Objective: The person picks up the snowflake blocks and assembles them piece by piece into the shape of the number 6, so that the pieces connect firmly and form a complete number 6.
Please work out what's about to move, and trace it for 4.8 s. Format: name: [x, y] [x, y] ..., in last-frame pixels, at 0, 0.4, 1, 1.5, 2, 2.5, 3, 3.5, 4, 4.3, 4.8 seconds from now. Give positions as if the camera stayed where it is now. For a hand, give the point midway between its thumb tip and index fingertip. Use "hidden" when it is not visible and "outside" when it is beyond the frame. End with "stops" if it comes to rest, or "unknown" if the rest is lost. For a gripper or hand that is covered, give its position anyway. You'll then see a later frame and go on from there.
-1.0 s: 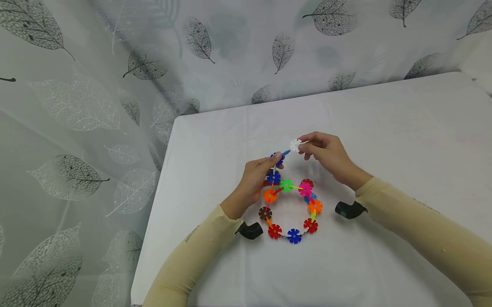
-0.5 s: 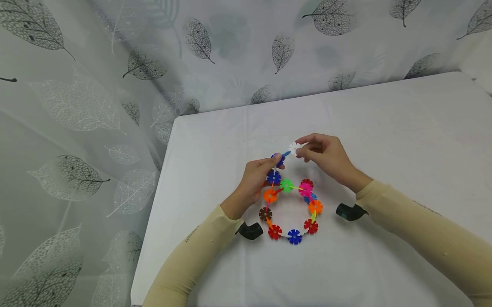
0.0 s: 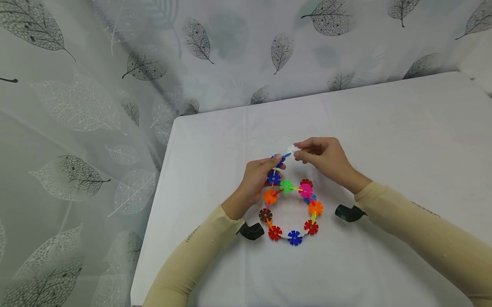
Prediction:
white snowflake block: [293, 152] [290, 156] [287, 155] [283, 156] [285, 156] stops
red snowflake block: [306, 182] [306, 182] [306, 182] [306, 182] [307, 183] [307, 177] [302, 161] [299, 159] stops
right hand: [297, 151] [296, 153] [315, 133] [316, 152] [308, 185] [307, 177] [305, 158] [303, 154] [302, 154] stops

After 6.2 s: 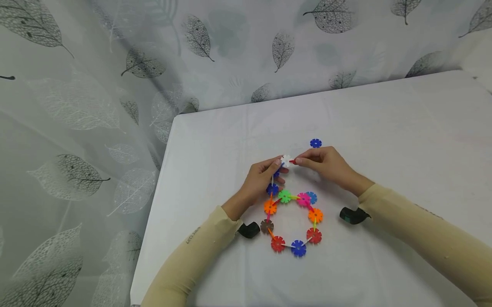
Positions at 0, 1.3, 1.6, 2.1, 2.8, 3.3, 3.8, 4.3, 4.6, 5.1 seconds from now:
white snowflake block: [286, 161] [279, 168] stops
red snowflake block: [294, 162] [288, 167] stops
light blue snowflake block: [312, 197] [312, 197] [312, 197] [310, 198] [310, 182] [303, 167] [298, 166] [297, 168] stops
left hand: [285, 159] [276, 173] [276, 174] [273, 166] [281, 170] stops
right hand: [298, 162] [317, 163] [314, 188] [311, 200] [314, 181] [309, 164] [303, 162] [301, 165] stops

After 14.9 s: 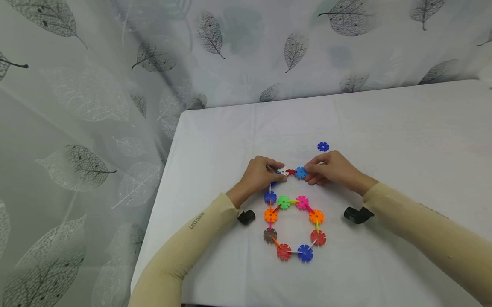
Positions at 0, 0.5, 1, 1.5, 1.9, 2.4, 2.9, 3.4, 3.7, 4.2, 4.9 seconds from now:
light blue snowflake block: [301, 173] [302, 173] [306, 168] [307, 163] [309, 156] [304, 169] [301, 170] [303, 172] [302, 170] [301, 173] [298, 172]
right hand: [307, 170] [308, 169] [313, 165] [312, 160] [314, 154] [309, 166] [307, 168] [308, 167] [306, 166] [306, 170] [303, 170]

